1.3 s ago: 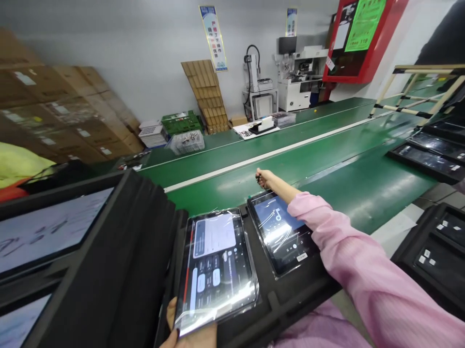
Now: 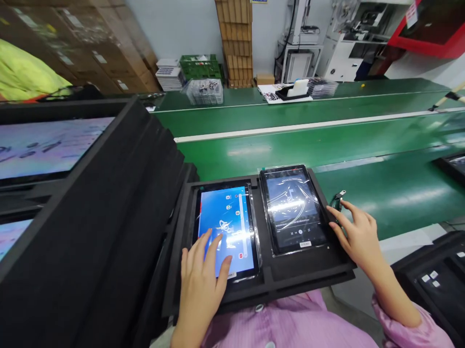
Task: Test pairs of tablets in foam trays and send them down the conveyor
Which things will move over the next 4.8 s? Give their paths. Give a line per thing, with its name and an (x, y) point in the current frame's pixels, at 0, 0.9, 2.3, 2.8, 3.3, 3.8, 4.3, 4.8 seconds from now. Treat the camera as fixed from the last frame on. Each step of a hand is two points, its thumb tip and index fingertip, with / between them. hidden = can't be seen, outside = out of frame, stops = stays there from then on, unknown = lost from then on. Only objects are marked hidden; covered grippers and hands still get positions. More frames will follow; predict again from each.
black foam tray: (260, 242) (260, 242) (276, 250) (271, 251) (259, 174) (308, 137) stops
film-covered tablet: (227, 232) (227, 232) (227, 232) (227, 232) (230, 170) (288, 137) stops
film-covered tablet: (294, 210) (294, 210) (294, 210) (294, 210) (287, 164) (325, 135) stops
short black adapter cable: (340, 201) (340, 200) (361, 210) stops
left hand: (225, 256)/(222, 237) (270, 195)/(256, 176) (253, 284)/(250, 280) (256, 289)/(249, 279) (257, 184)/(248, 177) (249, 190)/(247, 190) (249, 197)/(247, 188) (232, 222)/(226, 201)
right hand: (332, 223)/(326, 211) (336, 216)/(334, 217) (327, 234)/(319, 217) (301, 167)/(299, 184) (382, 178)/(355, 191) (316, 203)/(306, 194) (316, 203)/(309, 195) (288, 208)/(292, 191)

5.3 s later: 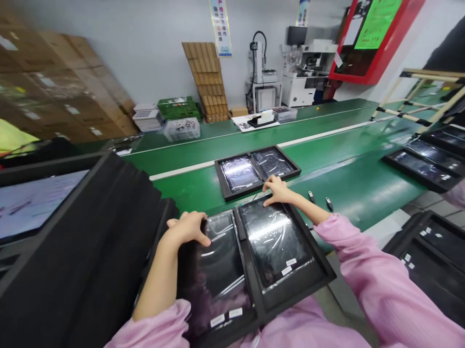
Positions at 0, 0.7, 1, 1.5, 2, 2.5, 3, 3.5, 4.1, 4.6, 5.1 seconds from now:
short black adapter cable: (330, 206) (330, 206) (330, 206) (330, 206) (322, 207) (316, 208) (316, 198) (198, 189) (204, 192) (200, 197) (206, 199)
short black adapter cable: (312, 198) (311, 201) (263, 183) (243, 191) (244, 190) (269, 190) stops
film-covered tablet: (217, 271) (210, 255) (210, 255) (210, 255) (210, 255) (210, 255) (213, 250) (219, 255) (221, 255) (222, 255) (217, 252)
left hand: (205, 242)/(207, 222) (270, 298)/(262, 246) (254, 288)/(263, 249) (272, 278)/(265, 249) (271, 274)/(260, 248) (260, 272)/(258, 246) (208, 279)/(191, 260) (202, 306)/(179, 279) (193, 309)/(183, 276) (194, 308)/(184, 274) (218, 253)/(201, 233)
right hand: (263, 203)/(265, 190) (307, 215)/(305, 218) (270, 184)/(266, 184) (246, 197)/(250, 197) (246, 202)/(252, 198) (306, 197)/(313, 195) (312, 213)/(322, 211) (182, 210)/(191, 206) (188, 211)/(196, 208) (189, 218)/(197, 211) (237, 199)/(238, 195)

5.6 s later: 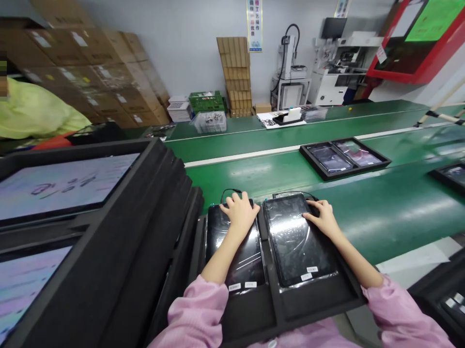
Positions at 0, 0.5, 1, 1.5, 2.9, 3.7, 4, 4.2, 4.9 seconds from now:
left hand: (252, 205)/(244, 197) (250, 231)/(245, 218) (237, 270)/(236, 250) (242, 278)/(242, 250) (214, 264)/(202, 246) (214, 262)/(201, 244) (214, 263)/(201, 246) (212, 264)/(206, 247) (221, 250)/(214, 236)
right hand: (302, 212)/(304, 202) (303, 212)/(307, 201) (319, 225)/(313, 217) (299, 245)/(292, 242) unknown

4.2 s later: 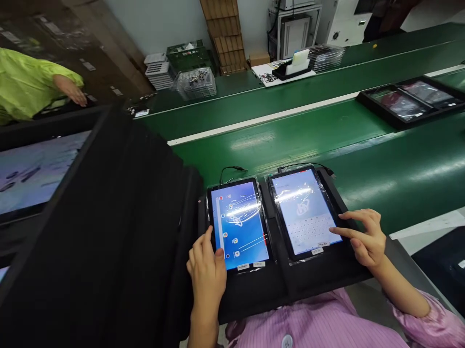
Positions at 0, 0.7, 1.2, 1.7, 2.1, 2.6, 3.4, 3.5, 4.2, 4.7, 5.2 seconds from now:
left hand: (217, 246)/(210, 228) (225, 232)/(217, 216) (225, 231)/(217, 216) (226, 233)/(210, 217) (224, 233)/(216, 217) (224, 233)/(207, 216) (225, 238)/(207, 217) (225, 238)/(208, 218) (255, 201)/(244, 186) (255, 195)/(243, 180) (253, 195)/(242, 181)
right hand: (353, 237)/(329, 230) (314, 235)/(300, 220) (323, 235)/(311, 238) (336, 226)/(319, 228) (337, 226)/(320, 227) (340, 222)/(320, 221) (321, 197)/(318, 182) (316, 198)/(310, 181) (287, 194)/(281, 176) (309, 195)/(302, 175) (328, 211)/(311, 208)

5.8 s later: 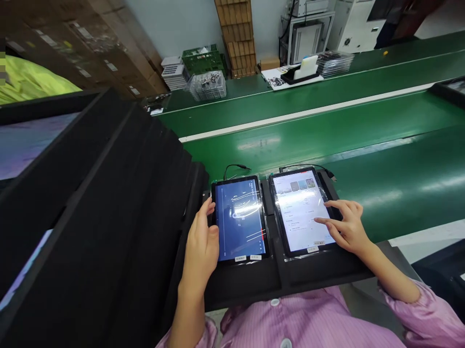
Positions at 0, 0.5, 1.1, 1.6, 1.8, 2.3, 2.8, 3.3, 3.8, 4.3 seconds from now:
left hand: (214, 226)/(211, 198) (210, 234)/(210, 211) (244, 264)/(247, 229) (215, 241)/(219, 225) (216, 240)/(218, 223) (211, 239)/(215, 222) (215, 241)/(215, 216) (238, 251)/(233, 218) (221, 232)/(215, 211) (224, 238)/(213, 212)
right hand: (328, 219)/(315, 220) (327, 220)/(314, 221) (332, 218)/(319, 220) (333, 217)/(318, 219) (334, 217)/(320, 218) (338, 219)/(322, 214) (325, 215)/(321, 192) (320, 240)/(306, 221) (324, 238)/(311, 223) (320, 201)/(321, 199)

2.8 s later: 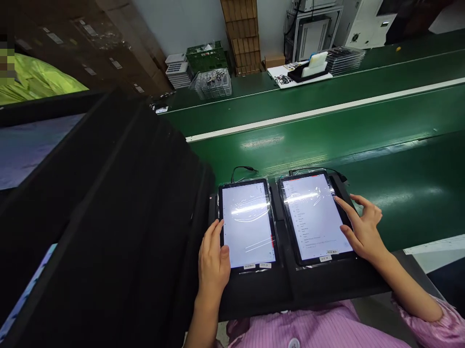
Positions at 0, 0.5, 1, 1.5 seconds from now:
left hand: (225, 248)/(223, 221) (248, 259)/(242, 223) (231, 238)/(223, 215) (233, 244)/(221, 215)
right hand: (339, 222)/(335, 197) (335, 249)/(319, 228) (339, 247)/(324, 230) (333, 206)/(333, 203)

